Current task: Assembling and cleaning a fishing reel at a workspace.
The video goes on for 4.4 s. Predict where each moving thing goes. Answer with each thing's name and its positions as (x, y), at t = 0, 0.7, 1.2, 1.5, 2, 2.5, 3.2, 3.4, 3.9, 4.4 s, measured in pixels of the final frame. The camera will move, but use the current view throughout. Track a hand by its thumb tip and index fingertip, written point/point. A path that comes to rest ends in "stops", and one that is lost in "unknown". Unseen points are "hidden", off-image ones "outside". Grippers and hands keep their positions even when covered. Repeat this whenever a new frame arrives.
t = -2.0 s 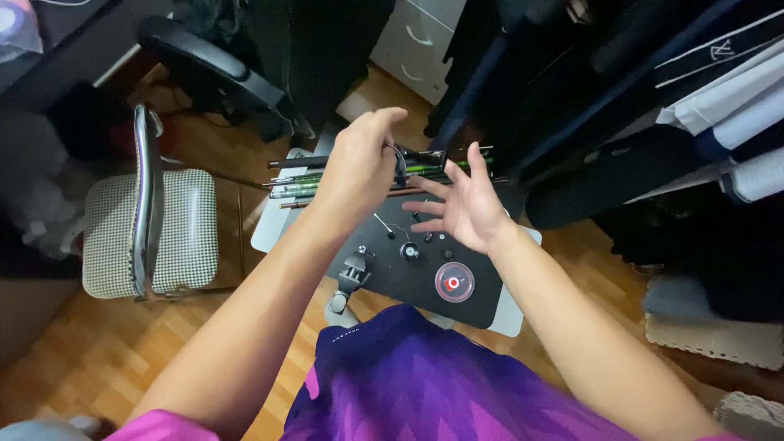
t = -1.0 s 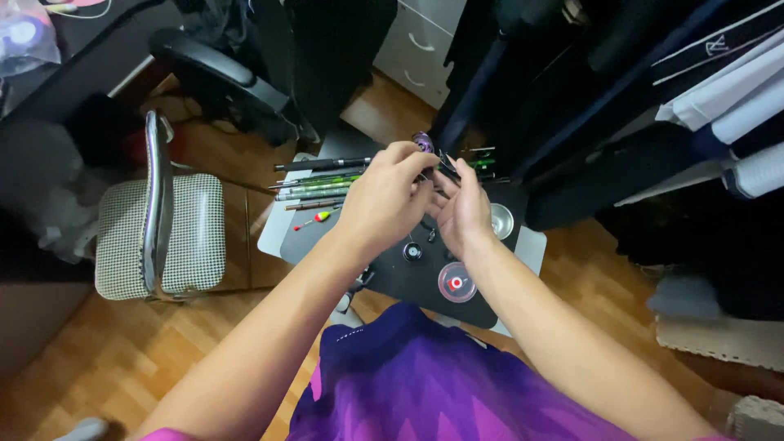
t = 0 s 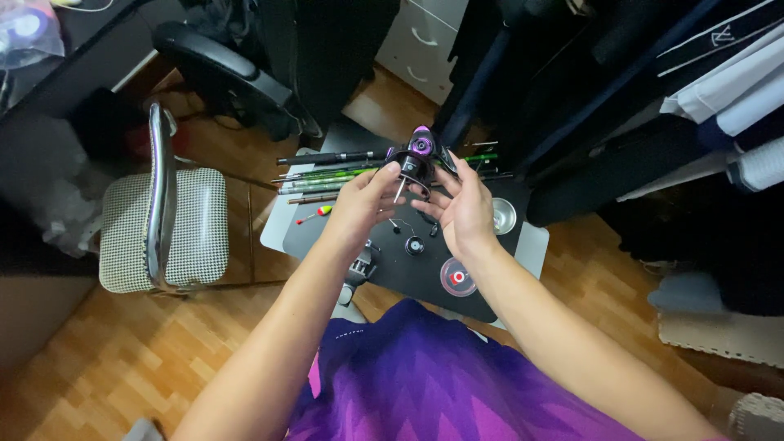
black and purple fishing reel: (416, 159) (409, 161) (396, 167) (380, 169) (353, 167) (335, 167) (332, 160) (334, 158) (344, 150) (355, 137)
left hand: (391, 166)/(400, 178) (386, 175)/(391, 163) (367, 175)/(368, 160) (352, 176)/(352, 158) (320, 173)/(325, 158) (300, 172)/(308, 158) (297, 164)/(308, 153) (297, 163)/(309, 151) (310, 152)/(323, 143) (317, 134)/(339, 129)
right hand: (462, 161)/(440, 154) (453, 172)/(434, 153) (439, 176)/(421, 162) (465, 168)/(419, 170) (418, 179)/(416, 180) (405, 194)/(418, 189) (405, 203)/(420, 194) (404, 205)/(416, 198) (398, 212)/(409, 211) (394, 223)/(407, 219)

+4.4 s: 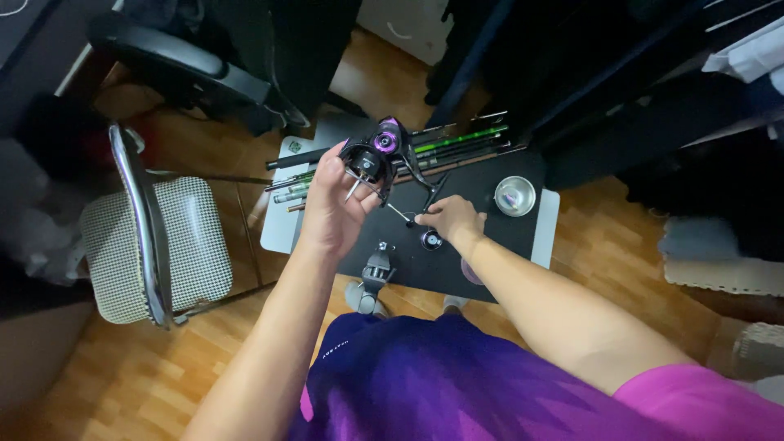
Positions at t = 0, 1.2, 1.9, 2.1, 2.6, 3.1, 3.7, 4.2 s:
black and purple fishing reel: (377, 154) (366, 135) (350, 133) (346, 133) (343, 138) (345, 141) (344, 134) (354, 138)
white cotton swab: (397, 212) (397, 212) (397, 212) (397, 212) (412, 214) (414, 214) (420, 202) (435, 182)
left hand: (335, 163)/(353, 141) (321, 145)/(338, 125) (305, 142)/(323, 124) (300, 143)/(319, 126) (299, 151)/(314, 133) (303, 149)/(316, 132) (307, 150)/(329, 142) (317, 145)/(337, 125)
right hand: (417, 222)/(430, 214) (411, 250)/(409, 233) (418, 251)/(412, 231) (419, 251)/(413, 232) (421, 246)/(419, 229) (420, 243)/(419, 228) (427, 232)/(425, 217) (436, 216)/(432, 201)

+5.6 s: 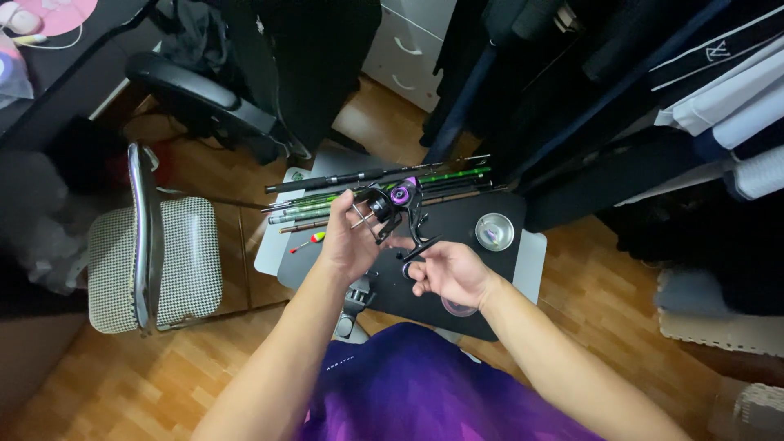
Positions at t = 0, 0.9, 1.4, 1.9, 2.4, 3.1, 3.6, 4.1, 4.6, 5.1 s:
black and purple fishing reel: (391, 203) (400, 209) (395, 209) (395, 217) (402, 229) (402, 235) (399, 233) (397, 238) stops
white cotton swab: hidden hidden hidden (478, 184) (425, 207) (417, 218) (415, 216) (408, 225) (413, 219) (417, 216)
left hand: (347, 191)/(384, 193) (364, 200)/(389, 203) (357, 200)/(386, 201) (362, 206)/(384, 203) (386, 211)/(402, 206) (392, 214)/(402, 215) (385, 213)/(395, 211) (384, 214)/(393, 214) (381, 216)/(395, 214) (393, 222)/(398, 220)
right hand: (423, 251)/(390, 244) (405, 234)/(395, 239) (414, 252)/(409, 248) (464, 186)/(459, 178) (415, 213)/(413, 206) (413, 221)/(413, 216) (410, 220)/(410, 215) (400, 231)/(397, 225) (409, 224)/(406, 218) (410, 222)/(408, 217)

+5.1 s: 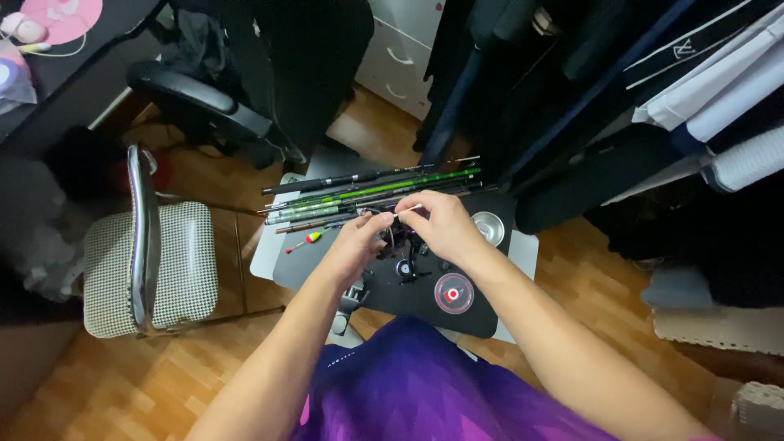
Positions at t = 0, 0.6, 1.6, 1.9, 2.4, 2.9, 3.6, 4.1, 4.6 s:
black and purple fishing reel: (396, 235) (399, 237) (389, 228) (386, 215) (393, 217) (394, 220) (388, 214) (392, 219) (388, 223)
white cotton swab: (409, 209) (408, 210) (404, 217) (399, 219) (419, 200) (415, 206) (433, 198) (435, 197) (429, 203)
left hand: (387, 217)/(392, 216) (392, 216)/(396, 226) (376, 204)/(388, 215) (378, 185)/(389, 203) (371, 194)/(391, 205) (370, 197)/(389, 204) (355, 192)/(385, 205) stops
right hand: (402, 215)/(401, 211) (400, 214)/(400, 208) (399, 221)/(401, 218) (399, 218)/(399, 214) (413, 203)/(415, 199) (410, 208)/(412, 202) (426, 202)/(421, 196) (425, 199)/(423, 196) (423, 206)/(419, 203)

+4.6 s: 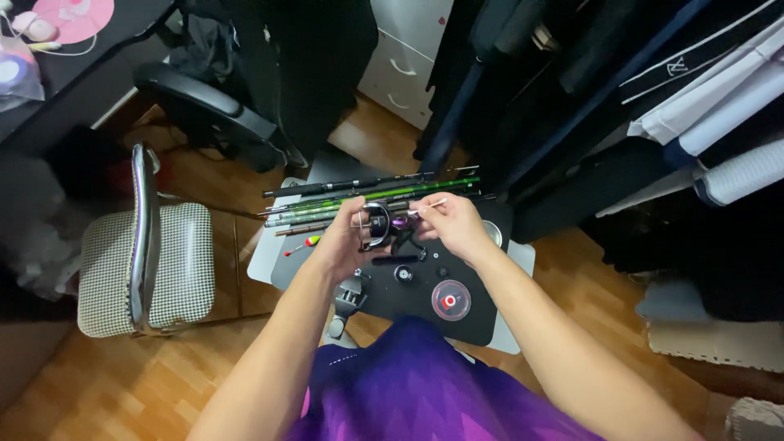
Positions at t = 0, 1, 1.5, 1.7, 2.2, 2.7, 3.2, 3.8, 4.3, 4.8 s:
black and purple fishing reel: (387, 225) (386, 209) (384, 208) (378, 206) (379, 204) (388, 209) (404, 230) (429, 210) (430, 200) (416, 202)
white cotton swab: (428, 207) (426, 202) (423, 205) (421, 216) (427, 222) (440, 220) (449, 203) (463, 180) (477, 176) (456, 182)
left hand: (359, 198)/(388, 212) (354, 190)/(376, 198) (356, 189)/(377, 197) (351, 185)/(371, 193) (352, 185)/(367, 190) (381, 186)/(380, 193) (405, 204)/(404, 221) (436, 209)/(424, 207) (441, 223)/(431, 183) (436, 217)/(420, 188)
right hand: (422, 209)/(418, 207) (420, 203)/(418, 201) (417, 206)/(415, 205) (414, 218)/(411, 218) (420, 224)/(416, 225) (430, 206)/(422, 207) (466, 174)/(449, 177) (480, 155)/(450, 156) (498, 158)/(467, 153) (483, 161)/(455, 158)

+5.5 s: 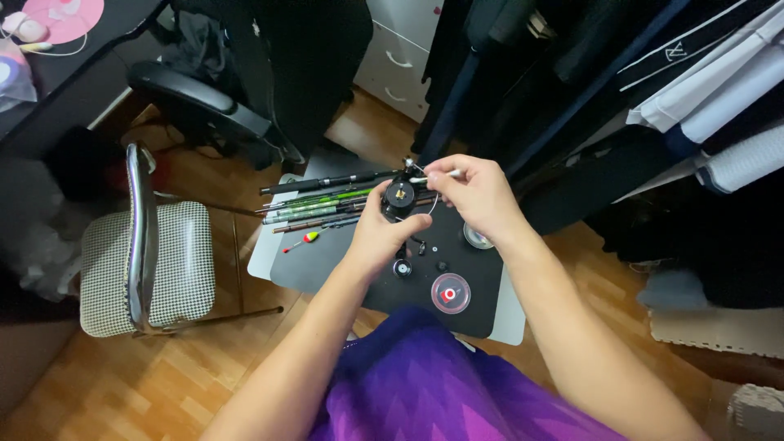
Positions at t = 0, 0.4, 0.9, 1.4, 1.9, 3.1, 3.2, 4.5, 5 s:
white cotton swab: (435, 176) (425, 195) (414, 194) (412, 194) (413, 193) (393, 204) (395, 204) (410, 208) (415, 202)
left hand: (427, 222)/(395, 183) (427, 228)/(391, 182) (433, 232)/(393, 182) (433, 232)/(396, 185) (432, 233)/(395, 189) (421, 229)/(387, 193) (421, 242)/(385, 195) (416, 223)/(379, 200) (426, 233)/(389, 197)
right hand: (432, 178)/(428, 172) (424, 199)/(422, 192) (423, 190)/(428, 191) (420, 192)/(423, 190) (423, 193)/(425, 194) (398, 201)/(409, 205) (403, 192)/(415, 194) (415, 204)/(418, 206) (415, 200)/(418, 199)

